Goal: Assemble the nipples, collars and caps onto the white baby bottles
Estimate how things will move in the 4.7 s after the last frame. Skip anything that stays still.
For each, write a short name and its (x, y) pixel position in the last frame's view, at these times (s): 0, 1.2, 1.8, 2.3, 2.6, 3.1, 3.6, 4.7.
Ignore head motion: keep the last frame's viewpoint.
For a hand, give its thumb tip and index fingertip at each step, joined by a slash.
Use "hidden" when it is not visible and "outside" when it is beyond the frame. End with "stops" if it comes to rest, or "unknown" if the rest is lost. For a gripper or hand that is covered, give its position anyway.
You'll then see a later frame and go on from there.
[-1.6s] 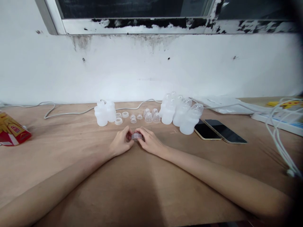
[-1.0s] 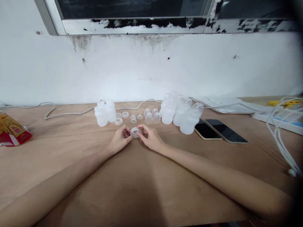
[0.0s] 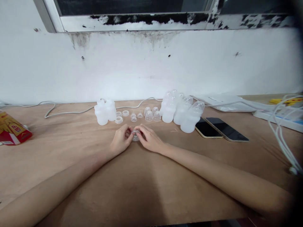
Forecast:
white baby bottle: (102, 114) (102, 115) (127, 130) (129, 128) (129, 132) (131, 133) (130, 132) (133, 135)
clear collar with nipple: (135, 136) (138, 133) (138, 131) (143, 124) (143, 130) (144, 132) (143, 130) (145, 134)
left hand: (134, 133)/(133, 133) (105, 117)/(98, 116) (132, 136)/(128, 128) (132, 135)/(131, 123) (131, 137)/(131, 126) (133, 140)/(134, 127) (132, 138)/(132, 126) (131, 141)/(133, 130)
right hand: (139, 134)/(134, 132) (138, 129)/(136, 128) (136, 137)/(134, 126) (142, 127)/(145, 120) (142, 136)/(138, 126) (143, 130)/(139, 123) (143, 128)/(140, 127) (140, 127)/(144, 138)

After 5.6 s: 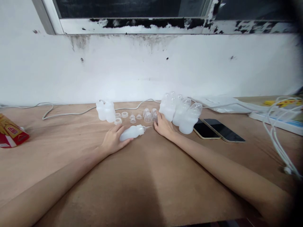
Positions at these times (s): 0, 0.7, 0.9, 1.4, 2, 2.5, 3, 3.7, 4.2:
white baby bottle: (131, 132) (126, 129) (127, 129) (129, 132) (130, 134) (130, 136) (168, 122) (173, 120) (174, 120)
clear collar with nipple: (143, 129) (138, 124) (138, 124) (140, 128) (142, 131) (141, 129) hidden hidden hidden
clear dome cap: (155, 117) (154, 122) (154, 121) (147, 127) (147, 130) (146, 128) (172, 108) (176, 106) (179, 107)
left hand: (132, 138)/(129, 127) (128, 132)/(125, 126) (129, 133)/(126, 126) (131, 137)/(128, 128) (132, 139)/(131, 130) (131, 137)/(133, 134) (131, 133)/(131, 128) (132, 133)/(131, 129) (131, 141)/(136, 135)
right hand: (155, 121)/(157, 111) (151, 125)/(154, 121) (152, 121)/(152, 119) (143, 134)/(143, 123) (140, 138)/(141, 127) (142, 140)/(139, 127) (169, 115)/(169, 107) (170, 114)/(169, 99) (138, 143)/(133, 134)

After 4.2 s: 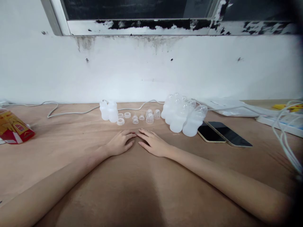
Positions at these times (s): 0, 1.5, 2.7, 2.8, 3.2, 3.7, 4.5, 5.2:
translucent collar ring: (121, 122) (127, 131) (138, 130) (137, 130) (135, 130) (138, 130) (138, 133) (139, 134)
clear silicone nipple: (135, 121) (135, 120) (140, 128) (138, 129) (138, 129) (138, 129) (138, 132) (138, 132)
left hand: (134, 142)/(139, 136) (130, 134)/(131, 124) (140, 135)/(141, 127) (140, 135)/(141, 128) (140, 135)/(140, 127) (139, 135)/(140, 124) (135, 134)/(138, 131) (137, 136)/(138, 132)
right hand: (140, 144)/(135, 135) (135, 121)/(134, 119) (144, 131)/(134, 128) (144, 133)/(133, 128) (144, 134)/(132, 129) (141, 128)/(136, 128) (139, 134)/(136, 130) (142, 134)/(138, 133)

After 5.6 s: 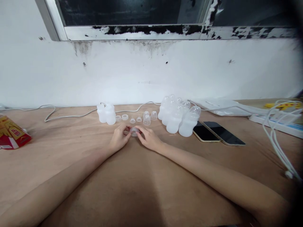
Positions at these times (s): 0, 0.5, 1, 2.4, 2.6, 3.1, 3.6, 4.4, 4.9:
left hand: (131, 132)/(132, 129) (134, 133)/(134, 132) (133, 135)/(134, 133) (133, 135)/(131, 134) (133, 135)/(131, 134) (134, 135)/(130, 135) (135, 134)/(130, 134) (136, 133)/(133, 134) (136, 132)/(132, 130)

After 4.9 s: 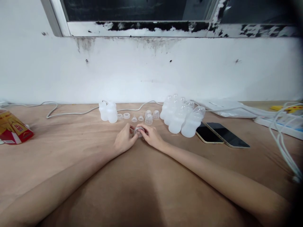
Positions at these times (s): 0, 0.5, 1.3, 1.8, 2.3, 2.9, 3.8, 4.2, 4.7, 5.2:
white baby bottle: (112, 113) (113, 112) (126, 126) (130, 128) (129, 127) (132, 135) (132, 134) (131, 133) (132, 132) (129, 128)
translucent collar ring: (139, 132) (139, 128) (142, 123) (142, 123) (143, 124) (144, 134) (144, 133) (143, 131) (143, 130) (139, 124)
clear silicone nipple: (139, 131) (140, 126) (143, 121) (144, 121) (146, 124) (147, 134) (146, 132) (147, 131) (145, 126) (143, 122)
left hand: (138, 131)/(134, 129) (117, 111)/(110, 102) (131, 134)/(128, 128) (133, 135)/(131, 120) (132, 132)/(130, 120) (134, 142)/(135, 129) (133, 140)/(134, 128) (134, 140)/(132, 128) (133, 137)/(131, 126) (131, 132)/(127, 124)
right hand: (140, 130)/(135, 129) (141, 125)/(138, 123) (143, 124)/(143, 119) (144, 125)/(145, 121) (142, 131)/(142, 121) (145, 127)/(140, 135) (143, 130)/(142, 132) (141, 134)/(141, 130) (142, 123)/(143, 132) (149, 124)/(148, 117)

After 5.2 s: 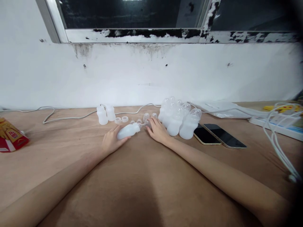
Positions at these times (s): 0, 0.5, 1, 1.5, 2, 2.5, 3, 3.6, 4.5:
white baby bottle: (127, 131) (127, 130) (127, 131) (129, 133) (129, 135) (129, 136) (151, 123) (157, 118) (157, 117)
translucent collar ring: (137, 127) (136, 126) (137, 127) (139, 129) (139, 132) (139, 130) hidden hidden (159, 110)
clear dome cap: (147, 124) (141, 134) (146, 126) (146, 124) (144, 130) (143, 128) (153, 110) (159, 106) (159, 106)
left hand: (130, 136)/(125, 128) (129, 135)/(125, 128) (129, 135)/(124, 128) (130, 139)/(126, 129) (131, 142)/(129, 131) (132, 138)/(133, 136) (133, 138)/(131, 133) (134, 139)/(132, 134) (134, 147)/(135, 135)
right hand: (147, 127)/(146, 120) (141, 137)/(138, 129) (149, 123)/(147, 120) (146, 126)/(146, 121) (140, 136)/(139, 126) (138, 135)/(138, 124) (148, 118)/(149, 110) (154, 111)/(155, 105) (136, 144)/(132, 135)

